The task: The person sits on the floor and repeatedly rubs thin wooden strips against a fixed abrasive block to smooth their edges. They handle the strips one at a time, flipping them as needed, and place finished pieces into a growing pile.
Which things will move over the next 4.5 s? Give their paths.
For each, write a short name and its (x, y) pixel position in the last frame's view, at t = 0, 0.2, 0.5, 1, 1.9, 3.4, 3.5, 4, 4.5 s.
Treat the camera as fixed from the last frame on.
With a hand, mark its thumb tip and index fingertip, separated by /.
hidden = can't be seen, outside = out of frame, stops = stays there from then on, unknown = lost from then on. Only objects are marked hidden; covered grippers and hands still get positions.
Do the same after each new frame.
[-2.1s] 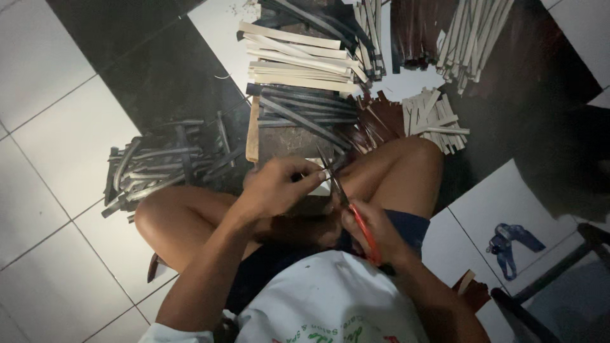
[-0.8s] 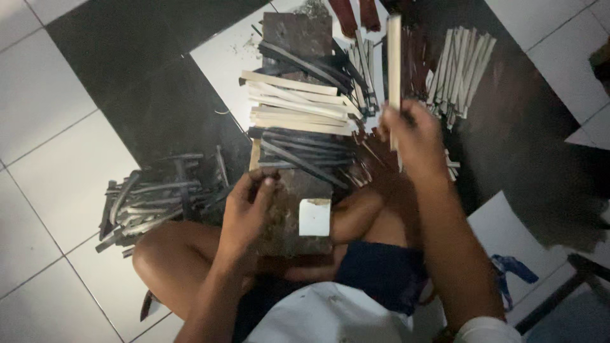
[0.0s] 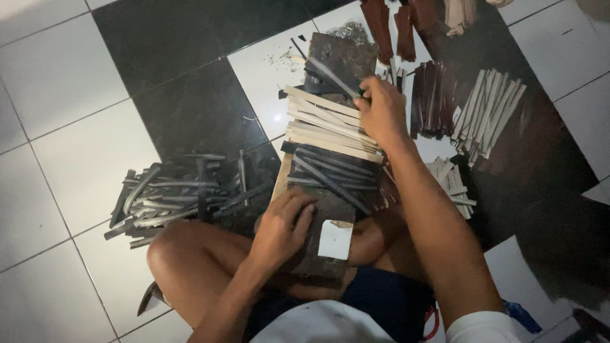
black strip: (332, 76) (333, 83) (324, 139) (308, 237) (288, 227) (296, 225) (299, 226) (285, 206) (303, 213)
thin cream strip: hidden hidden hidden hidden (297, 223) (298, 221) (299, 221) (288, 211) (305, 219)
left hand: (311, 208)/(313, 198) (304, 213)/(306, 203) (280, 213)/(267, 187) (280, 218)/(272, 202) (267, 217)/(268, 208) (280, 220)/(287, 215) (284, 234)/(288, 216) (280, 232)/(285, 209) (286, 230)/(292, 211)
right hand: (353, 98)/(359, 86) (358, 98)/(360, 92) (352, 180)/(350, 178) (323, 136)/(322, 124) (308, 226)/(308, 223) (309, 223)/(320, 223) (309, 223)/(319, 221) (297, 215)/(305, 208) (320, 224)/(321, 219)

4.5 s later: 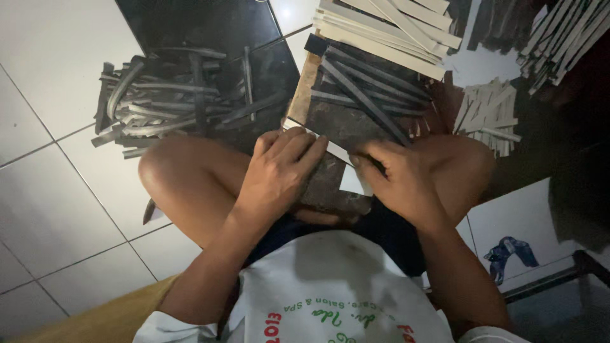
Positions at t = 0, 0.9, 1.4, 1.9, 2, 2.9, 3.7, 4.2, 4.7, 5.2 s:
black strip: (335, 144) (340, 146) (342, 147) (347, 149) (348, 149) (341, 144) (359, 175) (372, 196) (386, 231) hidden
thin cream strip: (337, 152) (329, 144) (337, 150) (340, 151) (339, 151) (339, 150) (348, 161) (360, 188) (379, 231) (581, 22)
left hand: (312, 165)/(322, 140) (323, 178)/(332, 149) (333, 173)/(343, 150) (333, 175)/(345, 150) (331, 174)/(343, 150) (362, 192)/(373, 165) (366, 213)/(380, 190) (387, 241)/(387, 251) (367, 202)/(369, 200) (367, 178)/(368, 157)
right hand: (356, 160)/(357, 152) (346, 158)/(351, 149) (374, 166)/(378, 161) (375, 164)/(377, 162) (376, 165)/(376, 163) (397, 172)/(397, 164) (390, 180)/(397, 182) (394, 246)/(383, 242) (394, 272)/(388, 273) (546, 113)/(534, 113)

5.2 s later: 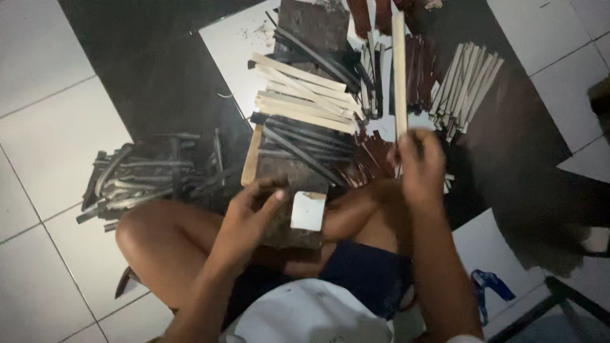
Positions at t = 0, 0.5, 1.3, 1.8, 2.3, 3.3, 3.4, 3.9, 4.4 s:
black strip: hidden (303, 43) (259, 181) (264, 202) (261, 203) (247, 195) (249, 195) (261, 198) (260, 183)
thin cream strip: hidden hidden hidden hidden (269, 118) (250, 190) (251, 190) (263, 193) (263, 189)
left hand: (283, 194)/(286, 182) (260, 187)/(264, 179) (232, 186)/(219, 163) (234, 189)/(221, 167) (227, 185)/(226, 175) (234, 179)/(230, 174) (235, 179)/(232, 173) (244, 187)/(248, 180) (249, 204)/(250, 182)
right hand: (404, 140)/(400, 142) (324, 67)/(332, 53) (295, 194)/(296, 186) (258, 63)/(259, 54) (287, 134)/(288, 129) (260, 195)/(263, 192) (259, 193)/(263, 190) (271, 196)/(280, 193) (272, 192)/(283, 187)

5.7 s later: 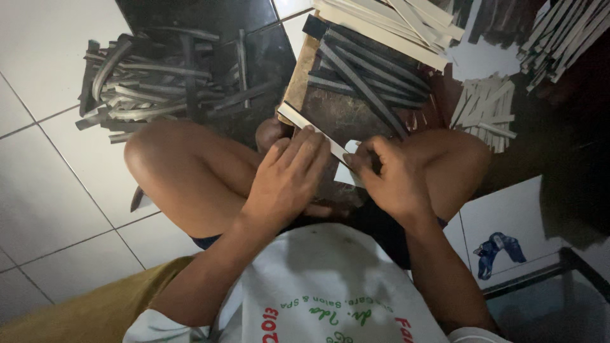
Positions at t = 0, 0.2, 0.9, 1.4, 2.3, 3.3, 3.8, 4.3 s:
black strip: (330, 140) (333, 142) (340, 147) (337, 147) (332, 147) (374, 179) (388, 206) hidden
thin cream strip: (334, 149) (331, 145) (337, 152) (327, 144) (324, 149) (366, 178) (385, 215) outside
left hand: (318, 165)/(326, 138) (329, 187)/(335, 150) (336, 180)/(352, 161) (348, 219)/(354, 168) (343, 195)/(358, 174) (375, 213)/(369, 211) (379, 165)/(377, 173) (327, 169)/(335, 154)
right hand: (347, 158)/(359, 155) (354, 163)/(365, 158) (368, 173)/(373, 169) (358, 171)/(369, 163) (374, 205)/(367, 185) (389, 246)/(384, 241) (393, 269)/(391, 269) (522, 76)/(561, 59)

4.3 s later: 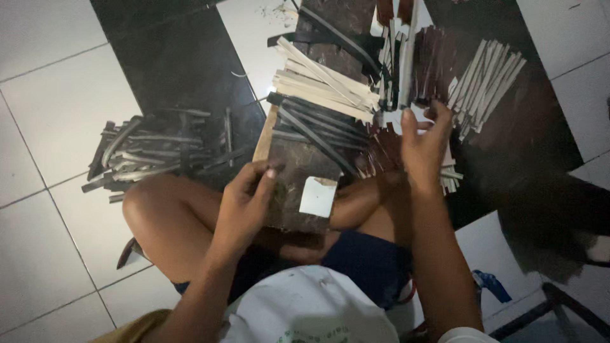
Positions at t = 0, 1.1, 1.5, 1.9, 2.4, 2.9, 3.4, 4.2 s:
bunch of black strips: (321, 116) (312, 102) (310, 111) (319, 113) stops
black strip: hidden (325, 34) (325, 34) (329, 31) (329, 15) (330, 22) stops
black strip: hidden hidden hidden hidden outside (354, 6) (341, 7) (334, 11)
left hand: (272, 173)/(280, 167) (294, 160)/(294, 141) (270, 114)/(258, 88) (260, 106)/(251, 91) (244, 114)/(246, 106) (239, 119)/(241, 109) (240, 122)/(243, 113) (256, 154)/(251, 136)
right hand: (405, 114)/(428, 103) (332, 116)/(338, 106) (326, 127)/(329, 116) (349, 64)/(357, 53) (346, 35)/(352, 29) (359, 22)/(364, 24) (347, 36)/(363, 27) (309, 176)/(312, 168)

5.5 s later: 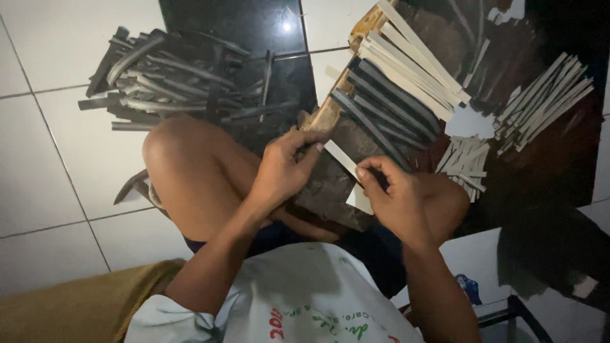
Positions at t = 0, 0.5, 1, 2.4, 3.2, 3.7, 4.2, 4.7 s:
black strip: (340, 169) (344, 167) (347, 162) (357, 151) (364, 158) stops
thin cream strip: (346, 162) (346, 161) (351, 158) (358, 157) (364, 163) (369, 167) (363, 160) (364, 161)
left hand: (319, 144)/(323, 133) (330, 143)/(324, 134) (333, 139)/(329, 134) (337, 171)/(350, 148) (342, 169)/(352, 147) (350, 178)/(362, 155) (353, 183)/(364, 159) (361, 186)/(372, 165)
right hand: (359, 170)/(359, 166) (359, 170)/(359, 166) (364, 167)/(364, 163) (368, 164)/(376, 160) (378, 176)/(384, 172) (379, 174)/(386, 171) (376, 174)/(384, 166) (392, 183)/(395, 177)

